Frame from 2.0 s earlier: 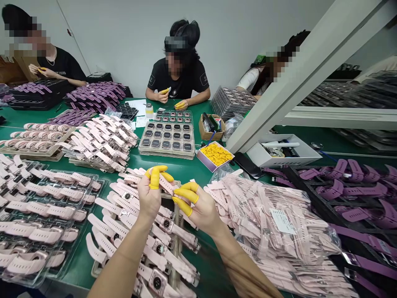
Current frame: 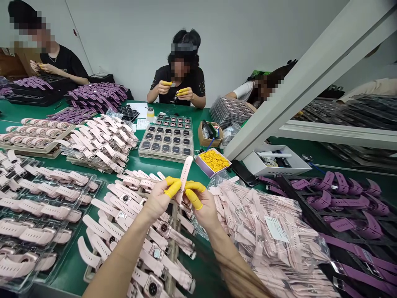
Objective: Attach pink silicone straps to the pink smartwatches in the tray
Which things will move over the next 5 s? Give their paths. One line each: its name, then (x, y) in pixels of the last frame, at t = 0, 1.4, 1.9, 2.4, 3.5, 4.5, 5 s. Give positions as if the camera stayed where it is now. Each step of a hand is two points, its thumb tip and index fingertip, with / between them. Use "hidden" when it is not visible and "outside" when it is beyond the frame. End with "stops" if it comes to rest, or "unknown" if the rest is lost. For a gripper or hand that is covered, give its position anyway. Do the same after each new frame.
left hand: (186, 184)/(186, 188) (164, 177)/(168, 180) (179, 185)/(178, 191) (184, 193)/(180, 196) (185, 190)/(177, 193) (184, 192)/(176, 195) (186, 189)/(179, 192)

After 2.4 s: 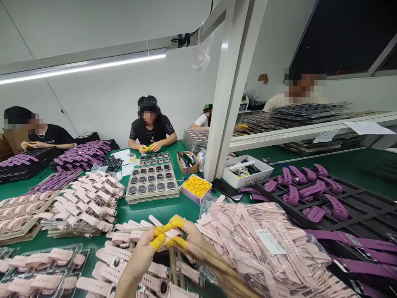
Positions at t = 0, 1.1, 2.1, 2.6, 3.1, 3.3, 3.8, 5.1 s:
pink smartwatch with strap: (169, 236) (171, 234) (172, 238) (172, 234) (173, 234) (174, 233) (173, 231) (178, 235)
left hand: (169, 236)/(170, 241) (170, 232)/(166, 237) (170, 234)/(165, 240) (170, 231)/(167, 236) (172, 232)/(168, 235) (171, 230)/(169, 232) (168, 225)/(167, 229) (174, 232)/(169, 243)

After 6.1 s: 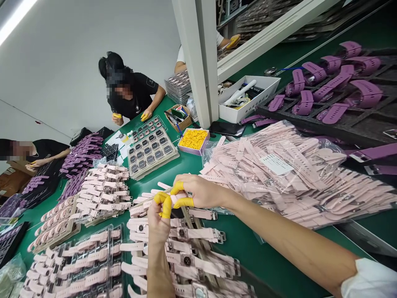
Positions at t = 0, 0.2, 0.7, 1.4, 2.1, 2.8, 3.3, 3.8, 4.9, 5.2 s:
pink smartwatch with strap: (176, 199) (175, 198) (171, 197) (170, 202) (172, 204) (175, 202) (172, 208) (169, 211) hidden hidden
left hand: (170, 198)/(172, 202) (170, 197)/(172, 202) (160, 197)/(165, 197) (157, 198)/(164, 197) (162, 203)/(163, 201) (168, 200)/(161, 201) (148, 216)/(151, 209) (143, 226)/(147, 222) (112, 250)/(105, 251) (118, 204)/(121, 207)
right hand: (173, 204)/(173, 200) (172, 202)/(172, 199) (174, 204)/(166, 193) (174, 204)/(168, 197) (173, 210)/(167, 201) (173, 211)/(168, 201) (174, 215)/(176, 210) (175, 214)/(178, 211) (173, 226)/(163, 225) (188, 269)/(170, 242)

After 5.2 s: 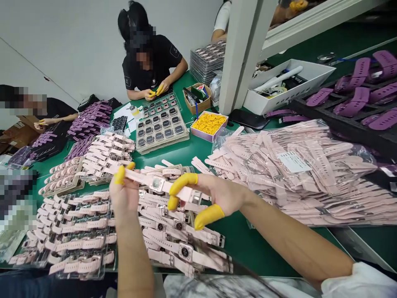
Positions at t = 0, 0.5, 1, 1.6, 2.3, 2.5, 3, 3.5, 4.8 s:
pink smartwatch with strap: (158, 185) (175, 170) (176, 173) (175, 174) (178, 176) (174, 179) (172, 178) (168, 183) (162, 182)
left hand: (125, 166)/(127, 170) (171, 175)/(174, 165) (171, 178)/(172, 163) (171, 179)/(171, 169) (171, 176)/(172, 167) (163, 176)/(166, 168) (160, 175)/(162, 169) (136, 173)/(135, 168) (137, 174)/(138, 171)
right hand: (191, 225)/(175, 203) (174, 169)/(174, 166) (170, 172)/(172, 167) (170, 176)/(172, 171) (174, 176)/(169, 172) (171, 182)/(167, 177) (172, 185)/(168, 180) (169, 188)/(167, 183) (166, 186)/(163, 185)

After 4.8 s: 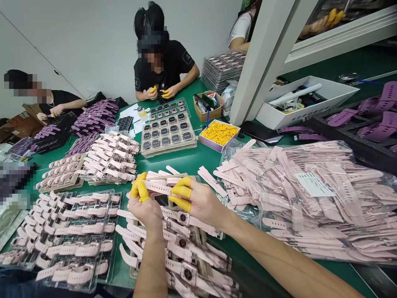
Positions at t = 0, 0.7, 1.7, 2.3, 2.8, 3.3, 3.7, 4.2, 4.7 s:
pink smartwatch with strap: (169, 191) (180, 181) (172, 189) (178, 192) (180, 192) (180, 195) (177, 201) (178, 202) (178, 197)
left hand: (142, 180)/(143, 176) (178, 192)/(173, 174) (156, 188)/(165, 188) (171, 188)/(172, 194) (174, 188)/(175, 194) (169, 191)/(172, 191) (174, 193)/(164, 193) (172, 195)/(169, 191) (173, 190)/(172, 188)
right hand: (173, 197)/(170, 195) (185, 181)/(183, 172) (180, 195)/(175, 186) (183, 197)/(174, 185) (182, 197)/(177, 185) (185, 198)/(178, 188) (181, 207)/(173, 196) (182, 208)/(174, 197) (183, 205)/(176, 192)

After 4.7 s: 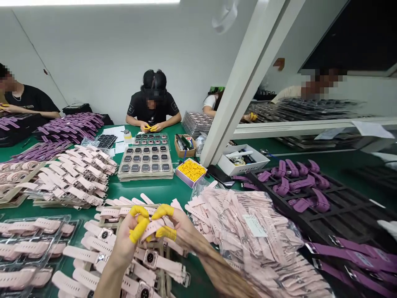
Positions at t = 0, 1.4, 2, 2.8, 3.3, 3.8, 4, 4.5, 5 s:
pink smartwatch with strap: (155, 228) (124, 241) (124, 238) (124, 238) (124, 238) hidden hidden hidden hidden
pink smartwatch with strap: (104, 234) hidden hidden (132, 237) (141, 220) (162, 213) (163, 216) (165, 215) (162, 218)
left hand: (151, 220)/(147, 218) (134, 230)/(136, 230) (89, 239)/(98, 233) (92, 241)/(107, 250) (108, 214)/(102, 216) (138, 193)/(138, 194) (151, 213)/(157, 198) (154, 220)/(162, 207) (164, 223)/(168, 211)
right hand: (158, 237)/(152, 222) (156, 230)/(151, 218) (157, 229)/(150, 221) (131, 273)/(129, 240) (168, 241)/(161, 227) (179, 211)/(178, 212) (175, 205)/(169, 202) (163, 210)/(162, 204) (157, 213)/(158, 209)

